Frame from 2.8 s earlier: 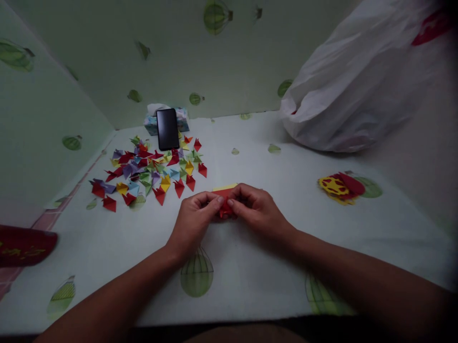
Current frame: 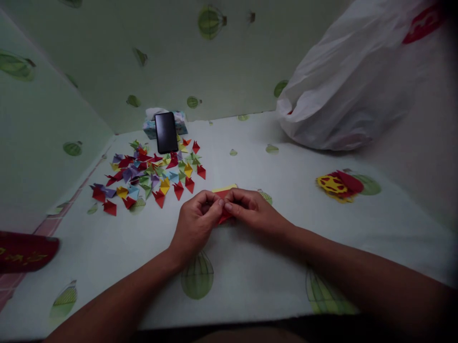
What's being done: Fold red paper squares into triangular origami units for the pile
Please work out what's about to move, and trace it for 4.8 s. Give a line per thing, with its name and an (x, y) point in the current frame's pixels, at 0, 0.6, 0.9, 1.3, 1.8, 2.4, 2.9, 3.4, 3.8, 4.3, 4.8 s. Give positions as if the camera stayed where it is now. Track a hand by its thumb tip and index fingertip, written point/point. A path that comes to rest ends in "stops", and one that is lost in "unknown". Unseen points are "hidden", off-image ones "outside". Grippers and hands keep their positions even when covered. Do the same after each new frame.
right hand: (222, 205)/(231, 212) (223, 204)/(233, 212) (222, 205)/(230, 212) (223, 209)/(231, 216) (225, 209)/(234, 213) (226, 209)/(231, 212) (227, 208)/(234, 214) (224, 203)/(228, 212) (226, 200)/(230, 210) stops

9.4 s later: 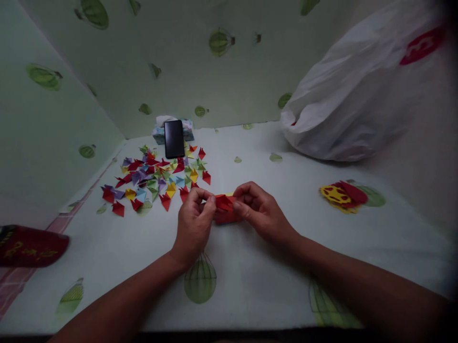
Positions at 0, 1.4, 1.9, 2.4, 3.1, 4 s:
left hand: (217, 196)/(213, 200) (232, 205)/(227, 203) (228, 202)/(225, 201) (230, 205)/(226, 203) (232, 212)/(227, 209) (230, 204)/(228, 203)
right hand: (231, 204)/(236, 201) (233, 205)/(240, 205) (235, 198)/(238, 203) (231, 203)/(233, 207) (237, 210)/(238, 221) (231, 202)/(234, 207)

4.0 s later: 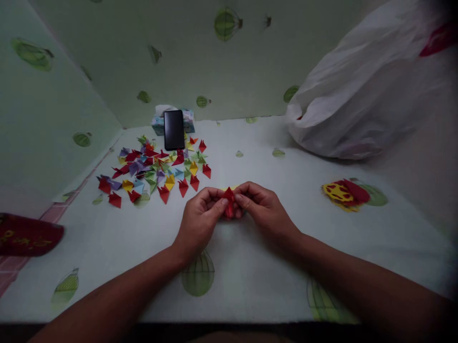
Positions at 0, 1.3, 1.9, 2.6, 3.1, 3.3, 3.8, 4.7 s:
left hand: (231, 198)/(229, 197) (229, 200)/(226, 198) (231, 201)/(230, 201) (231, 198)/(231, 204) (234, 202)/(233, 201) (236, 205)/(233, 201) (235, 208)/(235, 208) (241, 211)/(240, 203)
right hand: (232, 196)/(235, 201) (231, 203)/(234, 199) (232, 199)/(235, 201) (229, 201)/(234, 207) (232, 202)/(237, 209) (234, 203)/(238, 210) (231, 201)/(235, 205) (235, 195)/(240, 203)

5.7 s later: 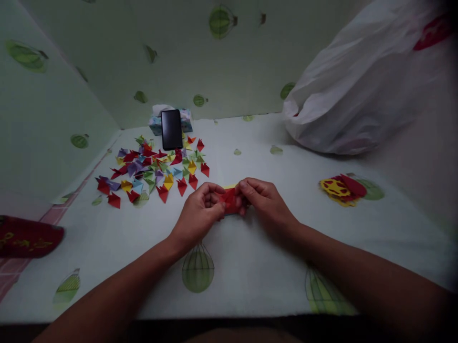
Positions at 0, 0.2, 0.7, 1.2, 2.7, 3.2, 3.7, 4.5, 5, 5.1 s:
left hand: (229, 203)/(224, 194) (232, 204)/(227, 196) (227, 195)/(221, 185) (230, 193)/(225, 195) (224, 193)/(220, 200) (224, 195)/(216, 199) (228, 196)/(219, 186) (229, 197)/(224, 195) (227, 192)/(224, 192) (231, 194)/(227, 201)
right hand: (236, 182)/(237, 198) (228, 194)/(233, 201) (235, 191)/(245, 198) (231, 194)/(243, 202) (231, 194)/(236, 202) (227, 202)/(228, 203) (228, 198)/(229, 199) (228, 197)/(231, 202) stops

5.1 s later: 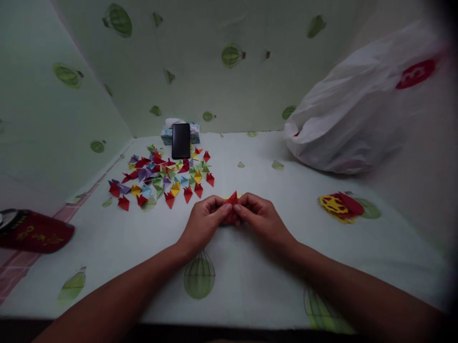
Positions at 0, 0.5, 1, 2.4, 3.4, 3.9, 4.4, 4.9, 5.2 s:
left hand: (235, 203)/(231, 210) (235, 205)/(233, 217) (238, 208)/(232, 214) (228, 203)/(227, 204) (226, 204)/(222, 208) (226, 206)/(222, 211) (228, 204)/(223, 207) (231, 203)/(227, 196) (231, 202)/(229, 199)
right hand: (232, 205)/(236, 212) (236, 200)/(240, 211) (238, 198)/(244, 208) (236, 200)/(240, 209) (235, 204)/(239, 214) (233, 207)/(238, 216) (234, 206)/(238, 215) (236, 203)/(240, 212) (237, 202)/(242, 211)

